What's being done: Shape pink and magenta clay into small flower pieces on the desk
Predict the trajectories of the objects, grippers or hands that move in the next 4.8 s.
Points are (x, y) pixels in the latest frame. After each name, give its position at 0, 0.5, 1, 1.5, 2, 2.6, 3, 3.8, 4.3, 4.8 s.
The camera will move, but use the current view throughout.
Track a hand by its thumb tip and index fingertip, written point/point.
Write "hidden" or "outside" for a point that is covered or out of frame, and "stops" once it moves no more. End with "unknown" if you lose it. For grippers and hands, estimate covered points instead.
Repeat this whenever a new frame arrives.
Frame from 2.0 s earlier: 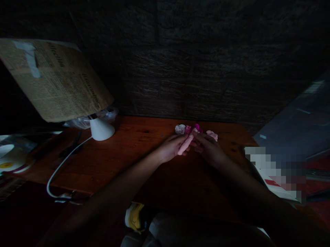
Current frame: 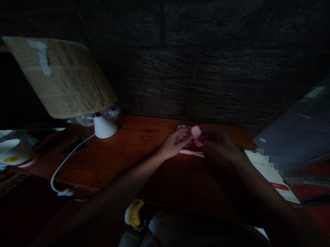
pale pink clay piece: (196, 132) (188, 135) (189, 139) (188, 143) (197, 138) (192, 136) (192, 138) (197, 140) (192, 136) (193, 139)
small pale pink clay scrap: hidden hidden hidden hidden (176, 136) (171, 146) (172, 146) hidden hidden hidden
left hand: (194, 137)/(195, 132) (189, 134)/(189, 129) (188, 140)/(193, 132) (191, 141)/(191, 139) (179, 130)/(179, 128) (178, 139)/(176, 145) (184, 133)/(184, 132) (195, 150)/(197, 138) (193, 140)/(190, 137) (194, 144)/(193, 136)
right hand: (199, 140)/(198, 128) (191, 139)/(189, 134) (191, 141)/(189, 137) (190, 141)/(190, 140) (195, 136)/(196, 135) (195, 140)/(193, 132) (193, 144)/(192, 134) (192, 143)/(191, 143) (198, 140)/(193, 136) (194, 141)/(191, 138)

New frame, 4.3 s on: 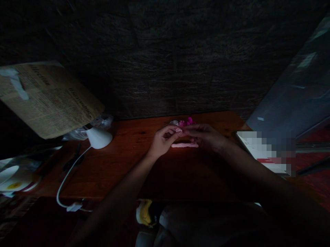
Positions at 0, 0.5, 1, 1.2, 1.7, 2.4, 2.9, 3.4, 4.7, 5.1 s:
pale pink clay piece: (178, 130) (181, 133) (180, 132) (180, 132) (181, 134) (185, 136) (188, 138) (187, 138) (189, 136) (185, 139)
left hand: (182, 134)/(180, 131) (184, 138)/(183, 130) (183, 137)/(183, 132) (183, 136)/(182, 133) (185, 136)/(182, 136) (189, 144)/(190, 132) (188, 142)/(189, 136) (188, 143)/(189, 136) (190, 147)/(191, 136) (189, 143)/(188, 135)
right hand: (186, 133)/(182, 130) (184, 135)/(181, 132) (183, 134)/(182, 132) (183, 134)/(182, 132) (181, 129)/(182, 143) (181, 136)/(184, 149) (180, 139)/(181, 149) (181, 138)/(182, 150) (181, 137)/(185, 150) (183, 136)/(189, 148)

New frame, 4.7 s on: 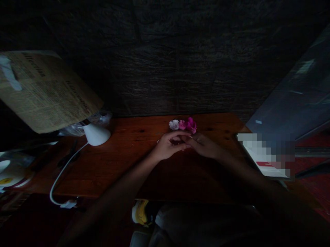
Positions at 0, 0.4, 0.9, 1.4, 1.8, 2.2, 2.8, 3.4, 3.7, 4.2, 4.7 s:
pale pink clay piece: (190, 137) (185, 139) (226, 154) hidden hidden hidden hidden hidden hidden hidden hidden
left hand: (191, 147)/(192, 136) (190, 143)/(188, 135) (174, 127)/(178, 127) (172, 125)/(175, 128) stops
right hand: (182, 137)/(185, 150) (183, 136)/(189, 148) (226, 158)/(219, 150) (212, 157)/(211, 146) (204, 132)/(210, 123) (224, 169)/(215, 159) (216, 153)/(217, 141) (205, 127)/(214, 117) (207, 153)/(212, 138) (215, 174)/(210, 155) (201, 124)/(212, 113)

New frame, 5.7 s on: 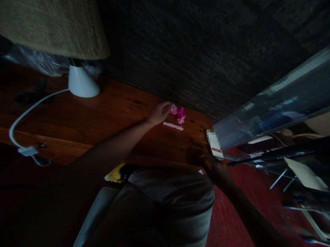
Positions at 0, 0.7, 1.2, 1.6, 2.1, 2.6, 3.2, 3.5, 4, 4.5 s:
pale pink clay piece: hidden (195, 147) (192, 147) (192, 148) (198, 153) hidden hidden hidden (201, 148) hidden
left hand: (173, 105)/(173, 109) (173, 106)/(173, 110) (174, 107)/(174, 110) (174, 107)/(174, 110) (173, 107)/(174, 111) (174, 108)/(174, 111) (174, 107)/(174, 111) (174, 108)/(174, 111) (175, 108)/(175, 113) (179, 107)/(180, 110)
right hand: (202, 159)/(198, 151) (196, 152)/(194, 148) (195, 151)/(191, 151) (192, 150)/(189, 149) (200, 152)/(199, 152) (201, 159)/(197, 159) (201, 154)/(203, 158) (200, 159)/(202, 158) (197, 149)/(199, 155) (184, 105)/(189, 114)

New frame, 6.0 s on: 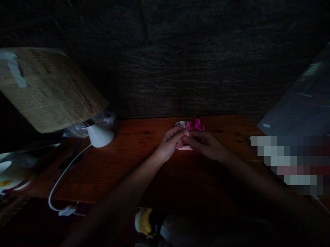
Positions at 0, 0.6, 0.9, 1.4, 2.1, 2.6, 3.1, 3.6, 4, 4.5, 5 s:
pale pink clay piece: (187, 134) (187, 134) (186, 135) (185, 133) (186, 138) (186, 138) (188, 134) (194, 129) (192, 131) (187, 128) (187, 129)
left hand: (189, 131)/(186, 135) (186, 128)/(184, 146) (187, 128)/(184, 139) (184, 126)/(181, 138) (188, 132)/(182, 143) (187, 128)/(179, 146) (180, 124)/(183, 148) (177, 123)/(177, 143) (196, 140)/(192, 130) (190, 130)/(189, 127) (188, 131)/(190, 129)
right hand: (183, 139)/(181, 146) (186, 135)/(188, 149) (185, 135)/(189, 145) (187, 134)/(182, 133) (183, 144)/(181, 139) (182, 144)/(180, 143) (186, 138)/(183, 138) (192, 126)/(195, 139) (191, 123)/(194, 142) (189, 133)/(185, 132) (188, 135)/(183, 126)

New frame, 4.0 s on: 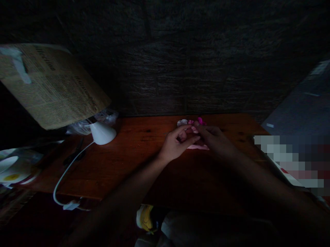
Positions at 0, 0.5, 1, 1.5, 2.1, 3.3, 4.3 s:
pale pink clay piece: (194, 130) (190, 126) (190, 127) (191, 132) (194, 132) (189, 135) (189, 135)
left hand: (199, 138)/(194, 128) (192, 129)/(192, 125) (191, 130)/(192, 128) (192, 135)/(191, 133) (192, 127)/(193, 137) (191, 127)/(188, 138) (189, 123)/(184, 141)
right hand: (194, 121)/(197, 140) (192, 131)/(188, 130) (190, 133)/(186, 124) (189, 136)/(187, 131) (188, 136)/(190, 135) (186, 139)/(182, 133) (184, 139)/(183, 138)

